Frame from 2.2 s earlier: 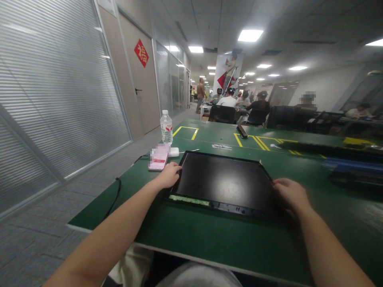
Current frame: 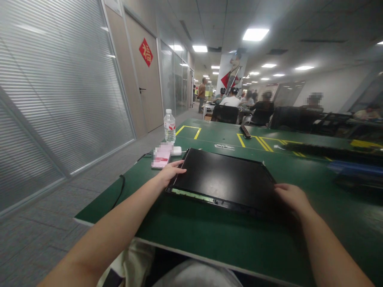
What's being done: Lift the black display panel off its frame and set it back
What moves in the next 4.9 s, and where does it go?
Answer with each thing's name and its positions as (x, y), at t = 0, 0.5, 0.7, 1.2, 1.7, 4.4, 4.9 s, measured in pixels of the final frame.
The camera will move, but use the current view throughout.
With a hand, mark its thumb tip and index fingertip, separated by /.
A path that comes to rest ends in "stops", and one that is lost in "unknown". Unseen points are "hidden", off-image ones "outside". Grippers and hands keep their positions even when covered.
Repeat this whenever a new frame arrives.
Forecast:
black display panel: (227, 177) (227, 175) (227, 175) (227, 175) (227, 168) hidden (300, 178)
left hand: (187, 172)/(185, 160) (186, 168)/(187, 157) (186, 169)/(188, 158) (187, 167)/(189, 157) (187, 166)/(188, 152) (191, 178)/(194, 174) (192, 179)/(194, 174)

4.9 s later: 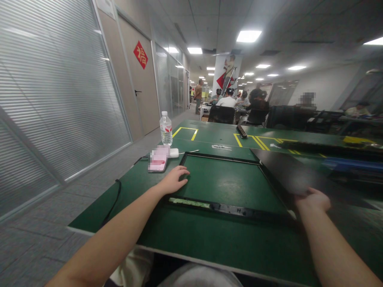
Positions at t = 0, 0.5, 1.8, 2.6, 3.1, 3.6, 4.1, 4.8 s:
black display panel: (296, 175) (296, 174) (284, 165) (248, 164) (244, 167) (234, 170) (217, 168) (218, 171)
left hand: (190, 181)/(192, 176) (189, 181)/(191, 177) (189, 174)/(191, 168) (179, 159)/(185, 156) (174, 157)/(182, 158) (183, 164)/(188, 154) (174, 160)/(178, 150) (179, 163)/(177, 154)
right hand: (305, 190)/(312, 189) (303, 189)/(311, 187) (309, 180)/(315, 178) unknown

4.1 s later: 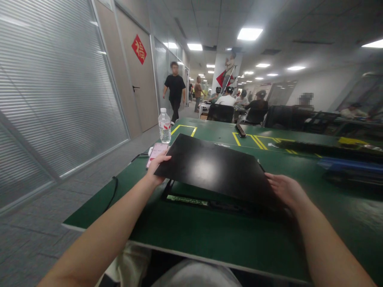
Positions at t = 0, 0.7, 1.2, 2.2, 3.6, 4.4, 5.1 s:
black display panel: (215, 166) (216, 169) (216, 172) (221, 174) stops
left hand: (172, 157)/(176, 148) (176, 160)/(175, 152) (180, 163)/(178, 155) (183, 166)/(182, 159) (185, 169)/(185, 160) (185, 169)/(185, 159) (184, 164)/(185, 157)
right hand: (272, 179)/(267, 174) (271, 176)/(268, 175) (275, 177)/(273, 177) (274, 180)/(271, 181) (271, 181)/(270, 184) stops

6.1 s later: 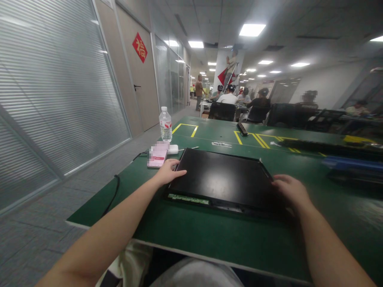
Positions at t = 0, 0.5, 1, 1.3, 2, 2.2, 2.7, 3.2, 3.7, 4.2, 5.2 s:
left hand: (187, 172)/(184, 166) (186, 175)/(183, 167) (186, 175)/(183, 168) (186, 175)/(183, 168) (186, 175)/(183, 167) (186, 176)/(184, 166) (185, 176)/(184, 166) (181, 170)/(183, 164) (176, 170)/(181, 163) stops
right hand: (275, 182)/(273, 179) (274, 182)/(272, 179) (274, 182)/(272, 179) (274, 182)/(272, 179) (274, 181)/(271, 180) (274, 181)/(271, 180) (265, 196)/(263, 177) (269, 211)/(262, 179) (270, 211)/(262, 180) (270, 211)/(262, 181) (264, 207)/(254, 178)

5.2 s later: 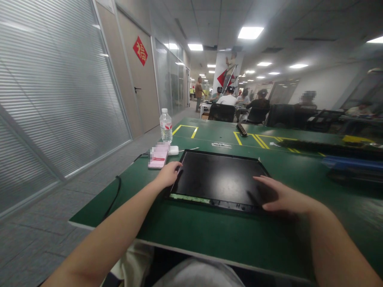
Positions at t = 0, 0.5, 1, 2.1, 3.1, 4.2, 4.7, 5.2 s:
black display panel: (223, 177) (223, 177) (223, 177) (222, 176) (222, 175) (223, 166) (226, 160) (233, 166)
left hand: (174, 172)/(183, 166) (174, 171)/(182, 166) (174, 171)/(182, 166) (180, 168)/(180, 156) (185, 166)/(186, 161) (187, 163)/(186, 154) (182, 159)/(182, 150) (184, 159)/(185, 157)

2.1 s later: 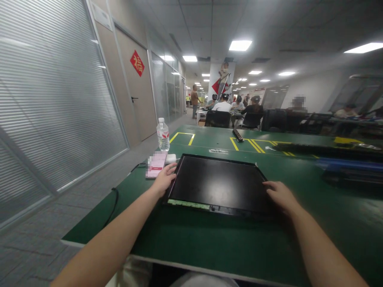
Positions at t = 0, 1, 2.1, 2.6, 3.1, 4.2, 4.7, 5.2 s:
black display panel: (220, 183) (221, 181) (220, 173) (223, 167) (231, 172) (288, 177) (286, 177) (284, 176)
left hand: (178, 176)/(178, 164) (183, 174)/(184, 169) (185, 171)/(184, 162) (180, 168)/(180, 158) (181, 167)/(183, 165) (182, 183)/(184, 178) stops
right hand: (268, 190)/(262, 184) (267, 189)/(262, 184) (268, 180)/(267, 181) (275, 173)/(268, 170) (285, 175)/(279, 177) (304, 182)/(314, 184) unknown

